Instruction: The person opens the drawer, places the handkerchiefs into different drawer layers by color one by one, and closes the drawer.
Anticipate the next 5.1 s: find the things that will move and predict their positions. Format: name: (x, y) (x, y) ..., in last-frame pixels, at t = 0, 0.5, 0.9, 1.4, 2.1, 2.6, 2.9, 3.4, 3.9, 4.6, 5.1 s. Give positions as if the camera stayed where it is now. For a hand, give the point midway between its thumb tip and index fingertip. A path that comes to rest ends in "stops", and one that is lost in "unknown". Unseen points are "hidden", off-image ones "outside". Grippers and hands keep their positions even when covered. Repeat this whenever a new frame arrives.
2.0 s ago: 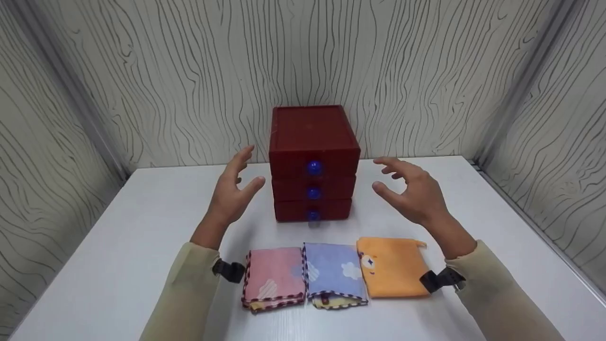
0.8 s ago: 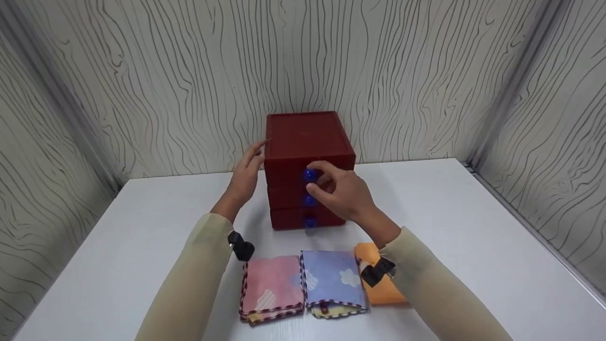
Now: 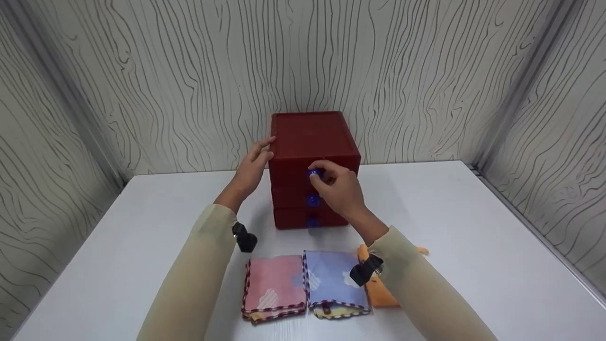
red drawer with blue knob: (315, 170) (315, 177) (316, 184) (317, 192) (319, 205) (321, 213) stops
pink folded handkerchief: (276, 286) (276, 286) (276, 286) (276, 286) (276, 286) (276, 286) (276, 286) (276, 286) (276, 286) (276, 286) (265, 279)
right hand: (317, 181) (318, 191) (320, 201) (321, 213) (322, 234) (328, 241) (328, 258) (296, 302) (270, 311) (266, 314) (265, 321)

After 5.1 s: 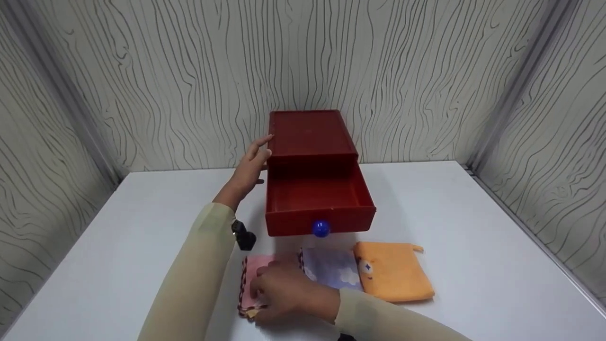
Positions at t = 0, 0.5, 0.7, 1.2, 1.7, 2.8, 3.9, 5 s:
pink folded handkerchief: (263, 275) (263, 273) (262, 272) (260, 272) (266, 272) (295, 243) (319, 173) (298, 180)
right hand: (262, 317) (268, 313) (269, 310) (272, 295) (282, 278) (314, 240) (338, 164) (315, 182)

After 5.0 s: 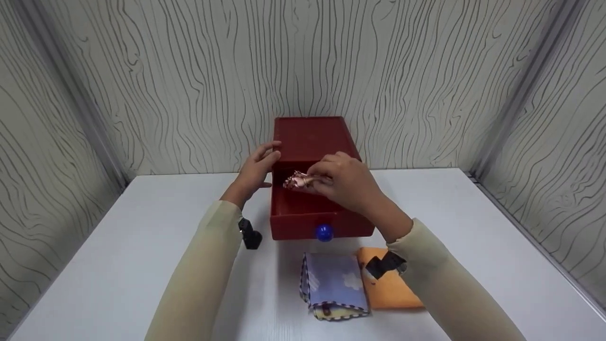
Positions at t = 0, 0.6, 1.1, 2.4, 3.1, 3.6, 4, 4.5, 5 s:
red drawer with blue knob: (323, 215) (323, 215) (323, 215) (323, 215) (322, 215) (322, 215) (321, 215) (321, 208) (322, 197)
pink folded handkerchief: (303, 184) (311, 193) stops
right hand: (319, 187) (315, 197) (321, 196) (331, 228) (330, 246) (325, 249) (323, 248) (324, 239) (325, 223)

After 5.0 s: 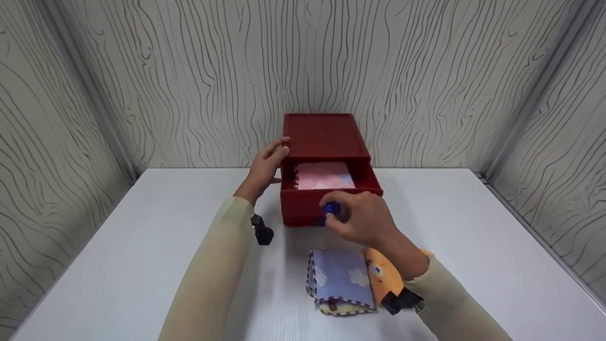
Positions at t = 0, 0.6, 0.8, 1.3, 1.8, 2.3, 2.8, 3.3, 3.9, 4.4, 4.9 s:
red drawer with blue knob: (331, 193) (331, 189) (330, 188) (329, 187) (329, 186) (328, 184) (327, 182) (327, 180) (327, 178) stops
right hand: (333, 219) (332, 212) (332, 210) (330, 207) (330, 206) (329, 203) (328, 201) (327, 197) (328, 193) stops

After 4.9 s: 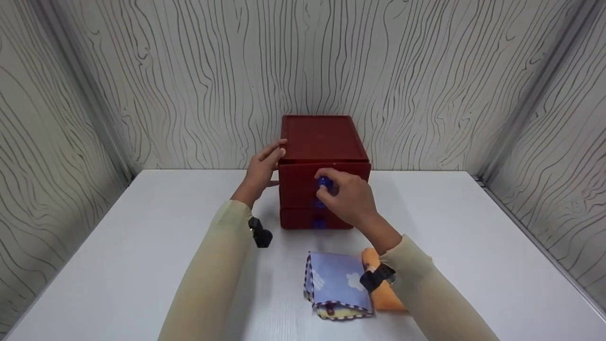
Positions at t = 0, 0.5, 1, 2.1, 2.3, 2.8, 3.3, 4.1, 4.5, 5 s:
right hand: (326, 191) (325, 191) (324, 189) (324, 186) (324, 186) (324, 185) (325, 184) (327, 205) (324, 211) (323, 212)

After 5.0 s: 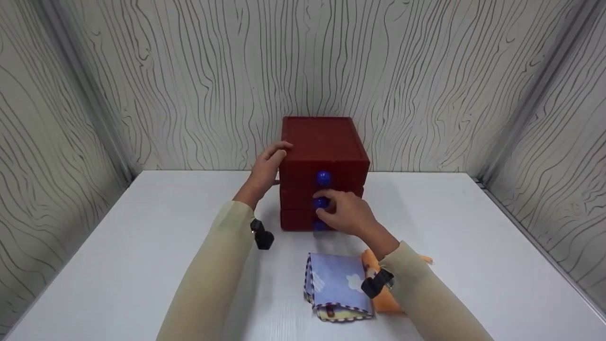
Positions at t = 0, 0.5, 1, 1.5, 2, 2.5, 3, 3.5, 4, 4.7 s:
red drawer with blue knob: (321, 200) (322, 201) (321, 201) (322, 200) (322, 202) (322, 206) (322, 209) (323, 213) (324, 217) (325, 221)
right hand: (323, 214) (322, 214) (323, 212) (323, 213) (323, 214) (325, 220) (324, 224) (325, 229) (325, 234) (326, 239)

